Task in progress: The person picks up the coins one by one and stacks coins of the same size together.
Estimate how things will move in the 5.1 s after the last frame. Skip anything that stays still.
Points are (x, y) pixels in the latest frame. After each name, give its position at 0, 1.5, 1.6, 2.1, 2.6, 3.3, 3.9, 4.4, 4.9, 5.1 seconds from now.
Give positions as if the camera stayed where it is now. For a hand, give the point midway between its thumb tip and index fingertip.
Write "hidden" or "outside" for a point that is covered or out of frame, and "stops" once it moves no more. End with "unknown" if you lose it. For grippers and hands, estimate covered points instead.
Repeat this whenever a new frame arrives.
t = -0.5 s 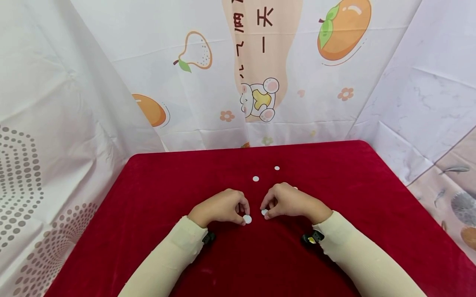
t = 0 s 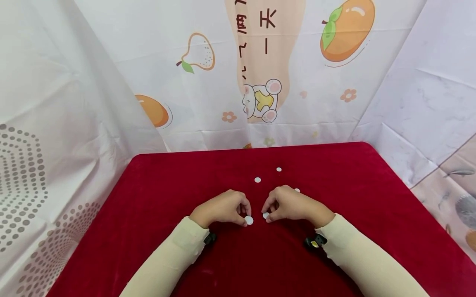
left hand: (245, 224) (248, 222) (250, 220) (259, 225) (262, 228) (263, 228) (263, 226) (262, 226) (258, 211) (257, 205)

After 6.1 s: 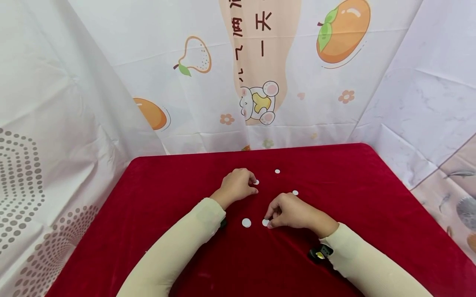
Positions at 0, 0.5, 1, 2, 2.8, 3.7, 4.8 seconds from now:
medium white coin: (256, 182) (256, 182) (256, 182) (255, 183) (255, 183) (252, 184) (255, 195)
left hand: (255, 189) (255, 189) (255, 185) (256, 187) (255, 187) (251, 188) (253, 199)

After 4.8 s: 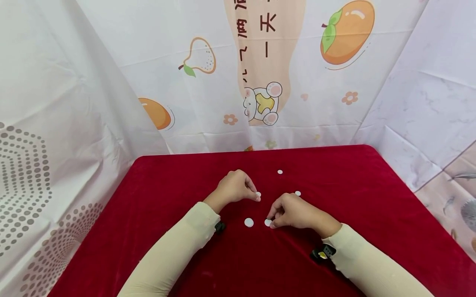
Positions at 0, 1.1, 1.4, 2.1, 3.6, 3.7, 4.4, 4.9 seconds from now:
medium white coin: (258, 195) (260, 207) (261, 210) (261, 212) (265, 221) stops
left hand: (256, 199) (259, 213) (259, 216) (259, 218) (263, 228) stops

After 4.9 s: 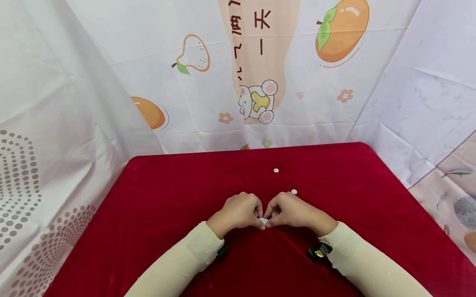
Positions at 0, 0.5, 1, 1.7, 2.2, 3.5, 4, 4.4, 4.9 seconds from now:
right hand: (266, 226) (265, 226) (267, 224) (269, 223) (269, 223) (270, 223) (270, 222) (272, 217) (276, 212)

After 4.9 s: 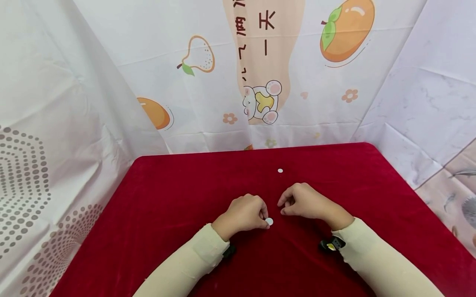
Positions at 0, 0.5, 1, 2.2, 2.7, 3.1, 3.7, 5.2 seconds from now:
right hand: (280, 212) (285, 207) (291, 201) (298, 194) stops

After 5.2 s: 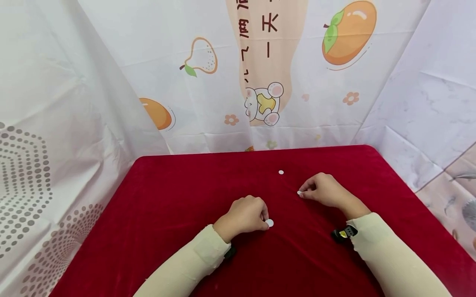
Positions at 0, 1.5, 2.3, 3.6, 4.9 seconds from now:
small white coin: (300, 193) (302, 212) (300, 220) stops
right hand: (300, 196) (303, 217) (301, 225) stops

